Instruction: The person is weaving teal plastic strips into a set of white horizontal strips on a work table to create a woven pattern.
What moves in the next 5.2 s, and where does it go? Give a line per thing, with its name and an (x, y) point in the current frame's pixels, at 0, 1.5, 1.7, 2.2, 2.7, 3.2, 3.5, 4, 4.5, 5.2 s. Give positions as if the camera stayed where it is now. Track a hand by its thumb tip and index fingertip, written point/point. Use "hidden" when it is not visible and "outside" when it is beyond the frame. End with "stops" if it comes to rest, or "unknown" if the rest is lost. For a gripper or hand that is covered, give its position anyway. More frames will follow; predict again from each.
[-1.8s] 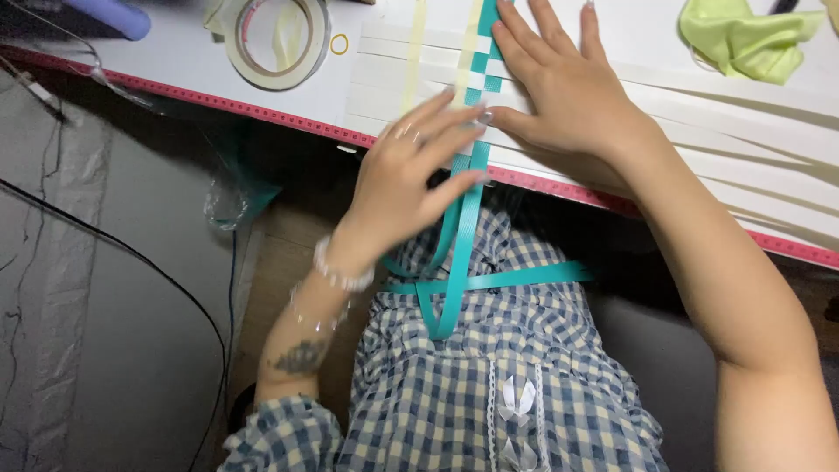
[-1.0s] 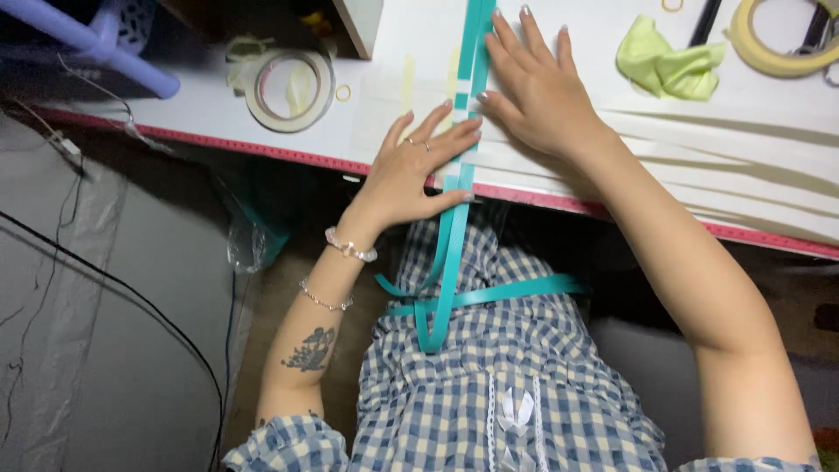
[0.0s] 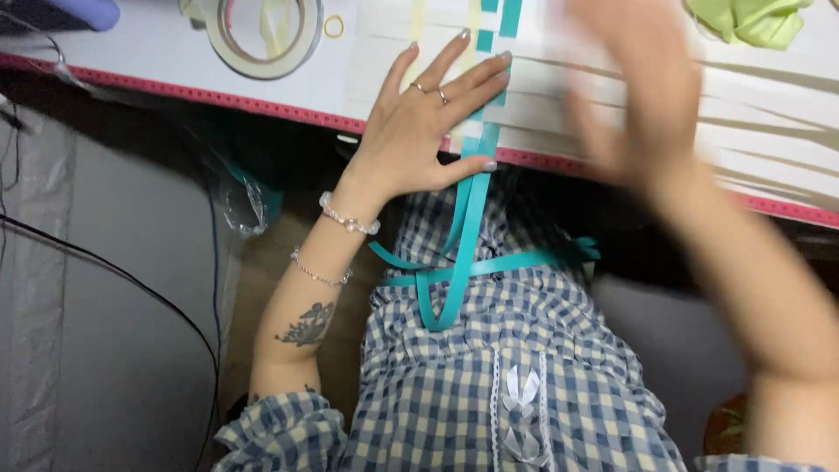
teal plastic strip: (522, 261) (546, 250) (521, 233) (534, 300) (742, 391) (546, 371) (526, 356) (529, 326) (529, 322) (529, 316)
white plastic strip: (734, 155) (734, 155) (734, 155) (734, 155) (734, 155) (734, 155) (734, 155) (734, 155) (734, 155) (617, 127)
left hand: (501, 166)/(511, 77) (496, 150)/(502, 68) (504, 151)/(511, 63) (497, 153)/(509, 70) (471, 229)/(497, 216) (524, 292)/(531, 323) (508, 271)/(514, 303) (515, 261)/(522, 289) (511, 245)/(523, 246) (510, 240)/(490, 182)
right hand: (573, 73)/(575, 14) (449, 299)/(434, 299) (419, 298)/(417, 302) (560, 308)/(547, 299) (793, 411)/(766, 398) (564, 298)/(565, 273) (527, 214)/(510, 203) (531, 204)/(500, 193) (512, 193)/(491, 177) (555, 169)/(554, 138)

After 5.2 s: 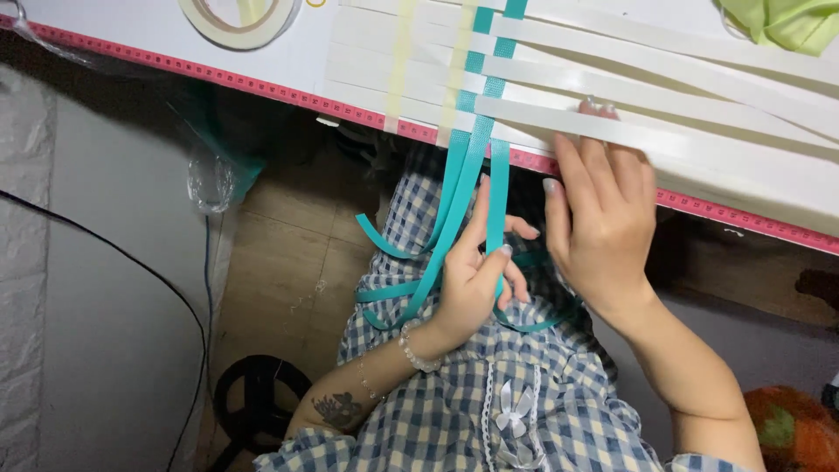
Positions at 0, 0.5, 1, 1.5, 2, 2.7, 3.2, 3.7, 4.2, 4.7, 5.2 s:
teal plastic strip: (516, 326) (517, 328) (516, 327) (518, 325) (516, 302) (542, 230) (544, 194) (543, 190) (562, 185) (562, 189) (554, 187)
white plastic strip: (662, 177) (662, 177) (662, 177) (650, 172) (663, 175) (662, 177) (667, 157) (667, 166) (673, 143) (649, 170) (702, 188)
white plastic strip: (629, 134) (630, 82) (628, 127) (633, 110) (643, 123) (650, 136) (714, 167) stops
left hand: (503, 244)/(485, 180) (501, 241)/(487, 172) (502, 233)/(488, 168) (504, 218)/(501, 185) (508, 219)/(515, 188) (495, 139)/(516, 117) (518, 113)/(513, 80) (515, 101)/(517, 98) (518, 79)/(524, 79) (594, 17)/(604, 5) (488, 54)/(519, 71)
right hand: (556, 174)/(558, 139) (517, 152)/(528, 135) (515, 147)/(512, 114) (502, 146)/(501, 109) (520, 121)/(537, 105) (527, 134)/(563, 113) (520, 138)/(561, 139) (529, 138)/(540, 143) (522, 141)/(541, 128) (631, 170)/(658, 148) (587, 114)/(590, 98)

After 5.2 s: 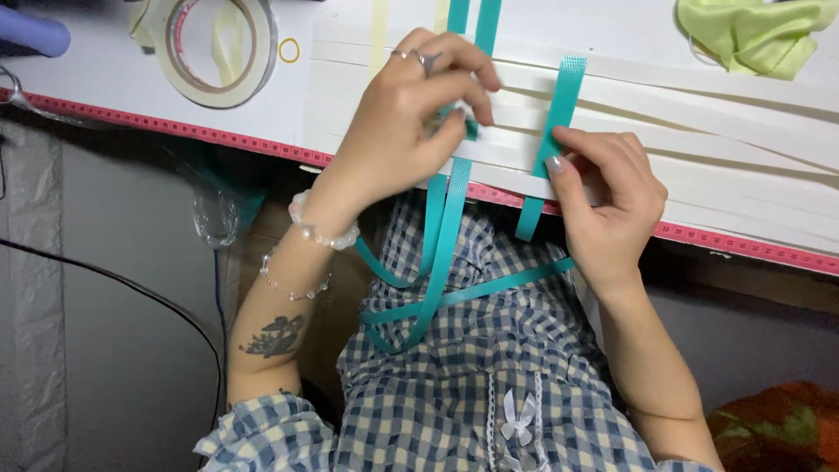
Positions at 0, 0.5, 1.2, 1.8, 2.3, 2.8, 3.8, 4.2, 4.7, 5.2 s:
teal plastic strip: (528, 223) (528, 225) (532, 234) (528, 231) (523, 222) (520, 219) (550, 258) (540, 245) (550, 234) (549, 229)
white plastic strip: (669, 212) (669, 212) (669, 212) (669, 212) (697, 222) (700, 223) stops
white plastic strip: (662, 157) (662, 157) (662, 157) (712, 190) (706, 180) (698, 176) (668, 152) (730, 180) stops
left hand: (450, 105)/(481, 121) (489, 132)/(502, 138) (519, 127)/(525, 128) (540, 151)/(532, 131) (549, 157)/(543, 135) (546, 155)/(524, 141) (548, 107)/(535, 119) (543, 107)/(548, 123) (592, 94)/(609, 90) (510, 86)/(531, 85)
right hand: (555, 152)/(557, 135) (553, 162)/(556, 147) (581, 156)/(553, 146) (544, 149)/(561, 161) (565, 167)/(595, 178) (566, 163)/(595, 176) (548, 187)/(534, 191) (551, 171)/(533, 167) (597, 129)/(631, 96) (585, 132)/(608, 105)

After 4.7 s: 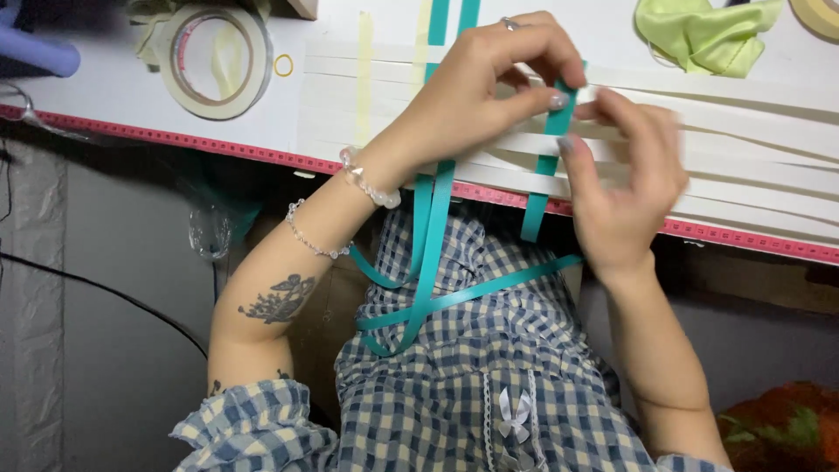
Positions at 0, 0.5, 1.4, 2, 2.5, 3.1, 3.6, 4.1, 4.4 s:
teal plastic strip: (531, 226) (532, 224) (543, 234) (543, 233) (543, 232) (559, 236) (558, 238) (556, 236) (552, 232)
white plastic strip: (688, 117) (688, 117) (688, 117) (688, 117) (688, 117) (659, 105) (651, 102) (647, 101) (639, 105)
left hand: (562, 94)/(575, 90) (490, 91)/(508, 90) (527, 112)/(504, 119) (513, 120)/(520, 119) (523, 115)/(530, 124) (517, 95)/(515, 97) (499, 91)/(535, 74) (550, 65)/(541, 70) (569, 14)/(565, 26)
right hand: (569, 127)/(597, 96) (561, 132)/(581, 107) (566, 134)/(561, 124) (582, 137)/(556, 120) (579, 137)/(560, 116) (563, 148)/(547, 144) (561, 149)/(539, 136) (551, 147)/(537, 121) (543, 143)/(542, 106)

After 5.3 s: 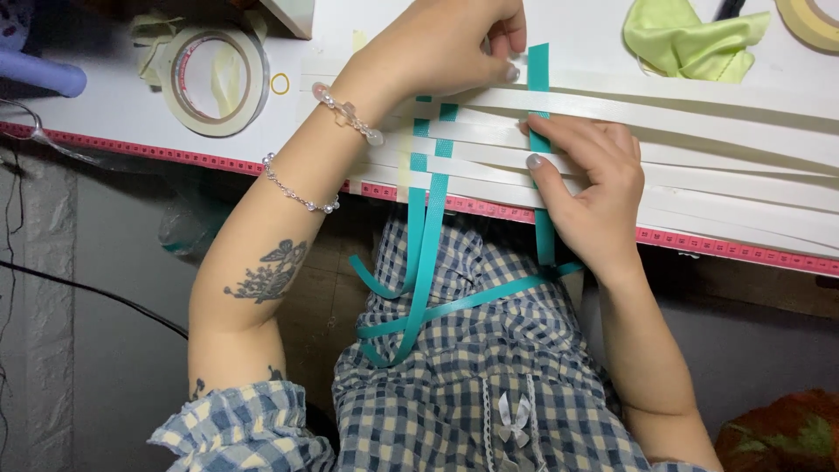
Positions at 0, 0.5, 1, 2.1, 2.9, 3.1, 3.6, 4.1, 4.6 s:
teal plastic strip: (544, 243) (541, 242) (540, 239) (468, 213) (458, 204) (459, 198) (466, 190) (464, 180) (462, 171)
left hand: (505, 72)/(511, 56) (520, 69)/(528, 55) (534, 80)/(517, 48) unknown
right hand: (536, 153)/(530, 123) (540, 154)/(531, 128) (556, 156)/(550, 165) (467, 236)/(459, 260) (452, 225)/(450, 257) (454, 227)/(452, 260) (490, 275)/(477, 262) (531, 73)/(522, 63) (504, 81)/(516, 67)

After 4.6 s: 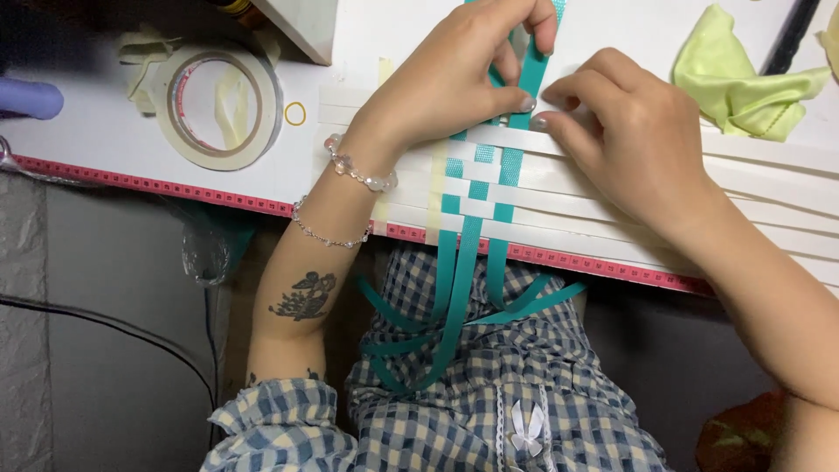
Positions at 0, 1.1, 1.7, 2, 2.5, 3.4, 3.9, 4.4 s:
teal plastic strip: (503, 214) (508, 212) (516, 214) (517, 214) (514, 212) (533, 211) (538, 214) (540, 218)
white plastic strip: (721, 173) (611, 148) (608, 104) (639, 105) (658, 116) (668, 131) (678, 152) (678, 152)
left hand: (528, 103)/(541, 56) (539, 95)/(555, 45) (545, 141)/(569, 99) (551, 137)/(569, 103) (543, 128)/(555, 102) (525, 149)/(512, 108) (512, 138)/(515, 132) (530, 211)/(524, 170)
right hand: (542, 111)/(557, 99) (548, 159)/(569, 132) (572, 95)/(605, 110) (572, 140)/(590, 155) (541, 144)/(550, 141) (538, 151)/(545, 152) (549, 163)/(562, 149) (549, 166)/(562, 162)

